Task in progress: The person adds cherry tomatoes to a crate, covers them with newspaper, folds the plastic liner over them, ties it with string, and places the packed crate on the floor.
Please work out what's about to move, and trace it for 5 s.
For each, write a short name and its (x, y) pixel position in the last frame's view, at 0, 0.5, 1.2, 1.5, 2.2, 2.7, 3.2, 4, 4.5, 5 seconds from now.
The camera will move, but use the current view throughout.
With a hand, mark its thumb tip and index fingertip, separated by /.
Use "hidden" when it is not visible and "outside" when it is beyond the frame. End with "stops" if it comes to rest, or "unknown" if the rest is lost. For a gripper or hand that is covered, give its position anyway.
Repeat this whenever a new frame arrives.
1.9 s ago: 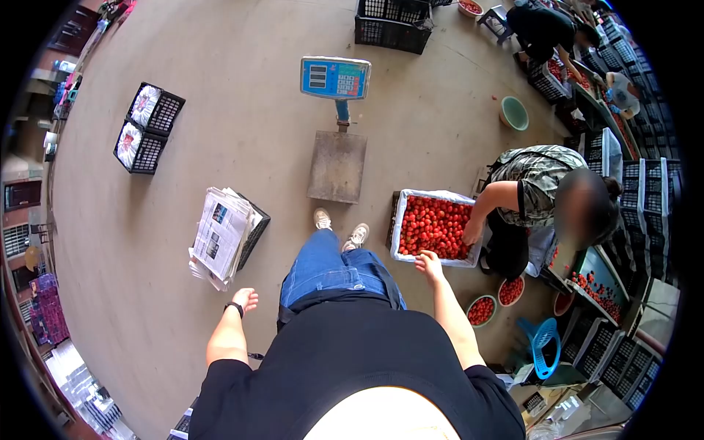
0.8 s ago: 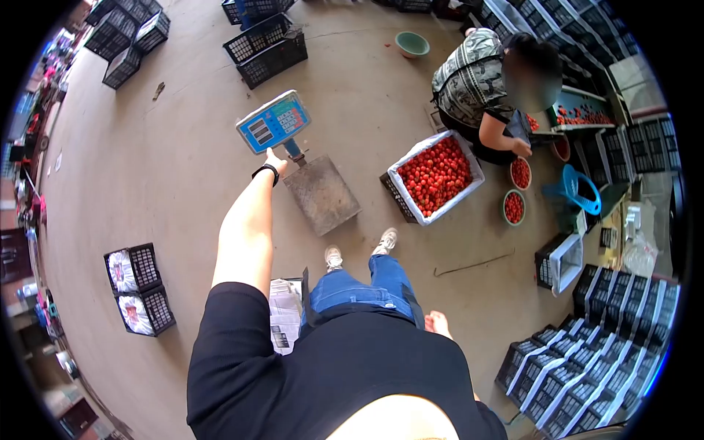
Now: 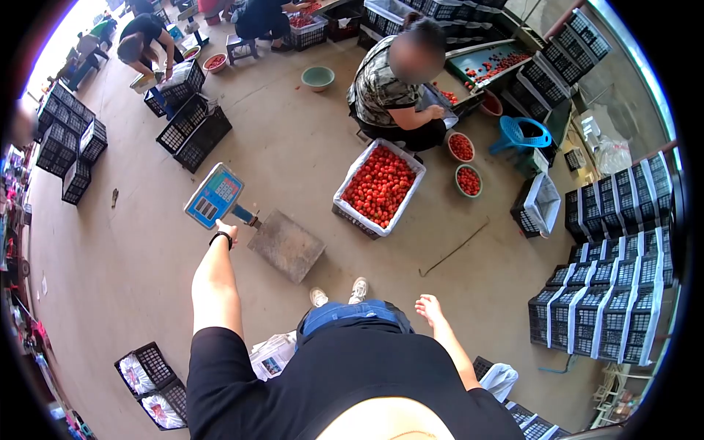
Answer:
left hand: (228, 217)/(233, 230) (236, 217)/(240, 234) (259, 277)/(257, 275) (244, 284)/(241, 280) (241, 193)/(243, 196) (235, 188)/(236, 192) (234, 188)/(236, 192) (234, 196)/(244, 201) (227, 195)/(237, 196) (227, 194)/(235, 199)
right hand: (423, 298)/(421, 296) (423, 327)/(421, 325) (414, 322)/(413, 321) (393, 291)/(392, 288) (428, 339)/(428, 337) (427, 347)/(426, 345) (421, 333)/(420, 331) (421, 334)/(421, 333) (426, 343)/(426, 342) (428, 344)/(427, 342)

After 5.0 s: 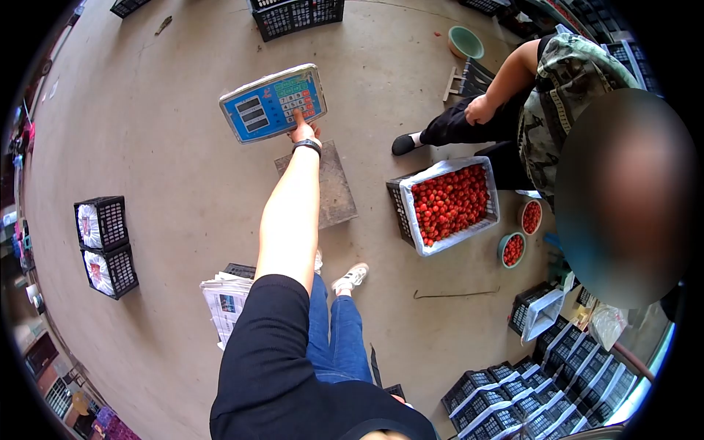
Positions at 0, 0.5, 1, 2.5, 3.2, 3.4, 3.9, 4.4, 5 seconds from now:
left hand: (296, 108)/(301, 119) (333, 136)/(305, 140) (338, 220)/(335, 221) (407, 199)/(405, 198) (403, 199)/(403, 199) (405, 201)/(404, 200) (407, 202)/(404, 200) (435, 216)/(439, 212) (446, 222)/(450, 214)
right hand: (389, 400)/(389, 396) (390, 394)/(389, 391) (383, 379)/(383, 376) (418, 241)/(417, 241) (412, 245)/(412, 242) (415, 247)/(415, 244) (419, 247)/(419, 242) (450, 235)/(450, 227) (474, 220)/(477, 212)

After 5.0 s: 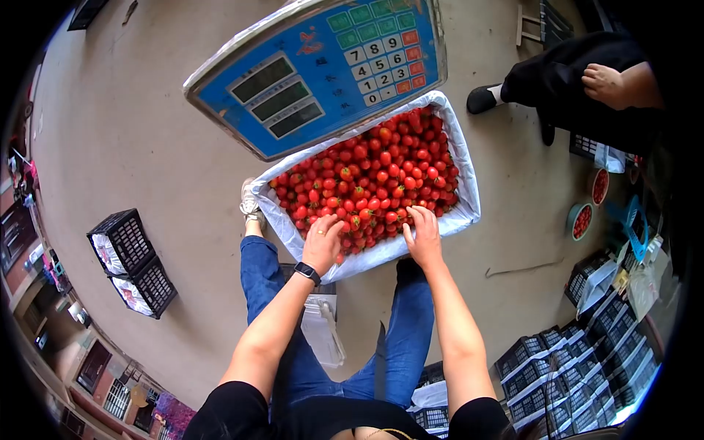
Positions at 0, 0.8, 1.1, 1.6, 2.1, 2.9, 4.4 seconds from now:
folded newspaper sheet: (319, 330) (319, 330) (319, 330) (319, 330) (319, 330) (284, 345) (302, 357)
left hand: (335, 238)/(341, 224) (353, 252)/(360, 236) (353, 218)/(357, 198) (341, 215)/(342, 195) (372, 281)/(364, 266) (323, 325)/(315, 325) (335, 373)/(319, 367)
right hand: (407, 226)/(411, 209) (421, 217)/(415, 201) (386, 168)/(375, 149) (426, 192)/(426, 172) (469, 272)/(469, 254) (378, 335)/(373, 328) (318, 356)/(310, 347)

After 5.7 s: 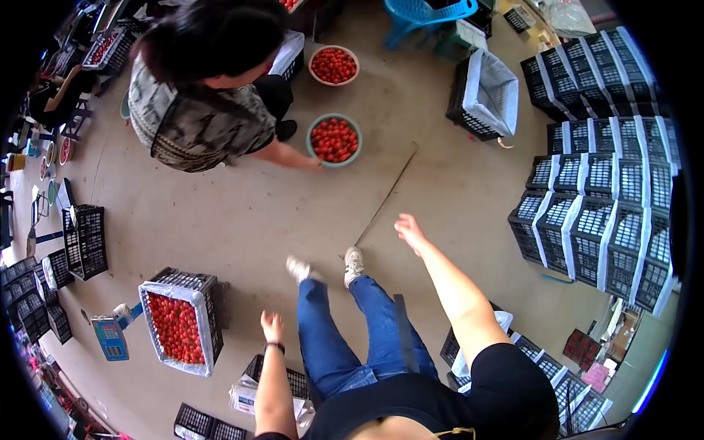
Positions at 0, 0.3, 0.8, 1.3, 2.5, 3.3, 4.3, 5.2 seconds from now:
teal basin of cherry tomatoes: (334, 140) (334, 140) (334, 140) (252, 233) (312, 220) (235, 316) (227, 331) (233, 307)
left hand: (276, 315)/(263, 310) (306, 218)/(305, 216) (266, 251)/(267, 256) (266, 251)/(269, 252) (290, 279)/(286, 279) (207, 387)/(206, 381) (189, 374)/(193, 370) (180, 364)/(185, 360)
right hand: (395, 225)/(400, 215) (397, 204)/(400, 198) (316, 199)/(314, 194) (373, 190)/(373, 186) (265, 235)/(264, 230) (164, 332)/(168, 330) (167, 341)/(173, 340) (163, 332)/(168, 332)

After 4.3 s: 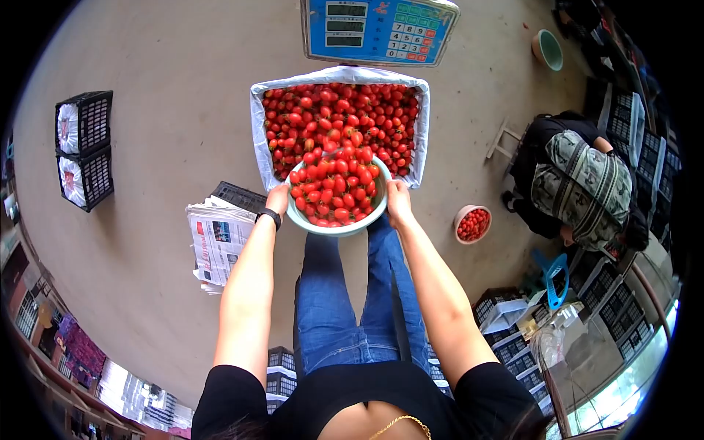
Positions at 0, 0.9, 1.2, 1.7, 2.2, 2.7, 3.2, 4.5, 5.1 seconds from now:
teal basin of cherry tomatoes: (337, 192) (382, 203) (390, 202) (385, 207) (372, 223) (344, 216) (326, 219) (336, 212) (325, 223)
left hand: (286, 183)/(293, 185) (329, 186)/(334, 190) (337, 183)/(340, 186) (334, 191)/(339, 194) (319, 215)/(325, 216) (298, 218)/(296, 212) (298, 250)/(292, 237) (310, 244)/(304, 231) (301, 256)/(295, 245)
right hand: (389, 178)/(385, 182) (436, 204)/(430, 206) (443, 204)/(437, 206) (435, 207)/(429, 210) (423, 215)/(419, 217) (398, 205)/(396, 205) (369, 165)/(380, 133) (371, 158)/(375, 140) (353, 140)/(359, 118)

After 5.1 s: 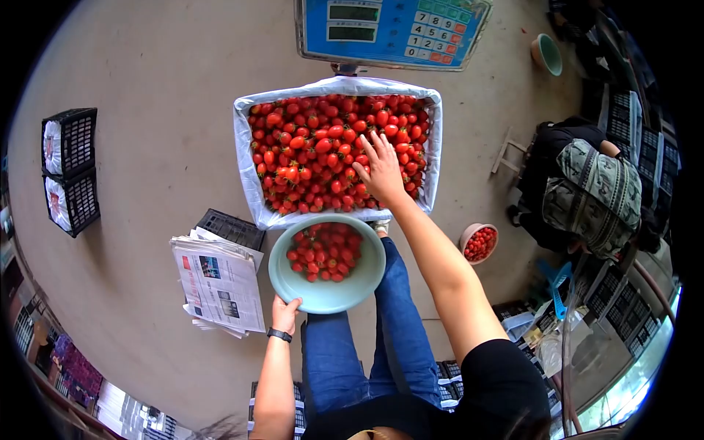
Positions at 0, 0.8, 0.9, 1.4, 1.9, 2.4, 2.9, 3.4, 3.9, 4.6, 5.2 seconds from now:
teal basin of cherry tomatoes: (327, 263) (301, 288) (303, 284) (314, 283) (324, 274) (349, 281) (366, 284) (425, 262) (440, 262) (431, 274) (431, 274)
folded newspaper sheet: (218, 285) (218, 285) (218, 285) (218, 285) (218, 285) (218, 285) (218, 285) (218, 285) (217, 284) (272, 241) (337, 160)
left hand: (300, 300)/(293, 287) (286, 326)/(277, 316) (287, 325)/(278, 314) (295, 321)/(286, 310) (298, 313)/(289, 301) (308, 312)/(303, 298) (319, 302)/(316, 287) (364, 281)/(361, 269) (265, 299)/(256, 297) (303, 276)/(308, 261) (343, 208)/(359, 194)
right hand: (357, 164)/(364, 137) (279, 184)/(270, 163) (270, 170)/(262, 149) (316, 145)/(311, 120) (398, 138)/(398, 119) (409, 210)/(408, 194) (432, 281)/(422, 259) (410, 281)/(410, 280) (423, 276)/(419, 277) (325, 280)/(327, 250) (408, 189)/(409, 184)

